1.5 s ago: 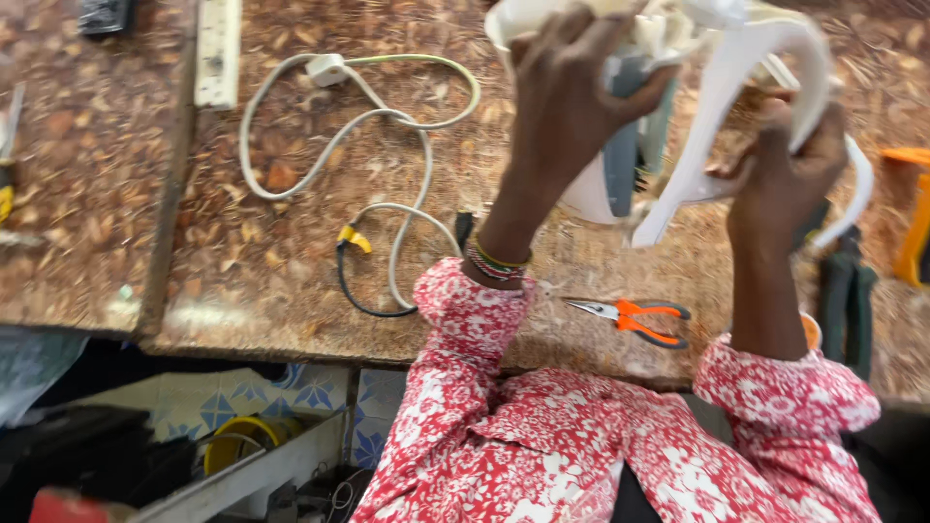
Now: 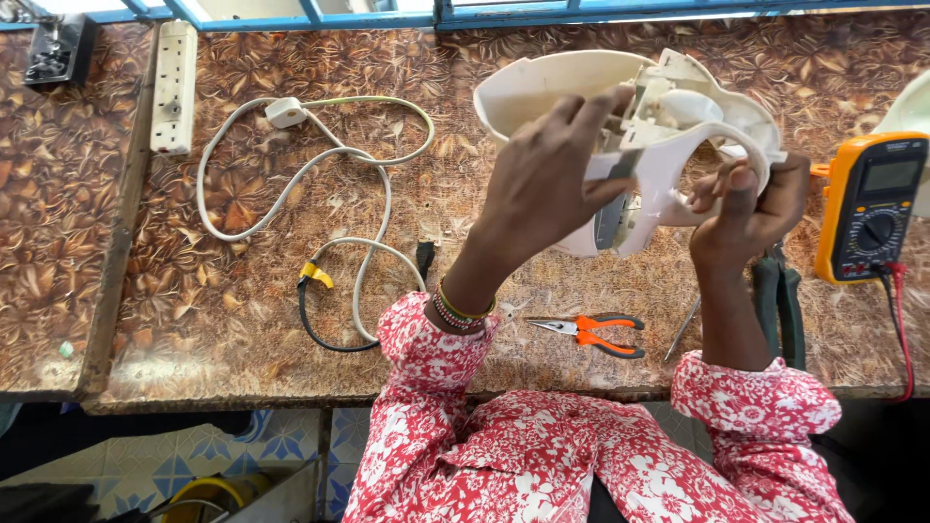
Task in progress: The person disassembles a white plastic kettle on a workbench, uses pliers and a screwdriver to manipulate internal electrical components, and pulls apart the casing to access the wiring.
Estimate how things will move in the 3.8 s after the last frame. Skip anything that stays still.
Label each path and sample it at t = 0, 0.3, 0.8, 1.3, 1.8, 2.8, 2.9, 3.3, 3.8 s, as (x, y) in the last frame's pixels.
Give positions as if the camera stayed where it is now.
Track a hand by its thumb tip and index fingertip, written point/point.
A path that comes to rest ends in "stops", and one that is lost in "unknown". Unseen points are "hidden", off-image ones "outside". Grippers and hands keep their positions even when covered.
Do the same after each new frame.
white plastic kettle body: (603, 142) (601, 154) (621, 168) (628, 168) (635, 172) (633, 174) (629, 174) (628, 174) (624, 168)
white curved kettle handle piece: (695, 153) (703, 184) (717, 224) (721, 224) (725, 230) (725, 241) (722, 242) (718, 248) (718, 236)
left hand: (634, 190)/(624, 93) (678, 227)/(632, 104) (702, 249)/(636, 161) (707, 249)/(658, 152) (699, 264)/(663, 149) (684, 259)/(665, 173) (683, 255)/(664, 172) (690, 259)/(657, 159) (685, 247)/(684, 132)
right hand: (741, 166)/(747, 172) (736, 201)/(750, 196) (718, 233)/(724, 216) (709, 233)/(718, 217) (711, 237)/(717, 214) (719, 249)/(726, 225) (712, 250)/(724, 224) (704, 253)/(714, 226) (700, 251)/(714, 221)

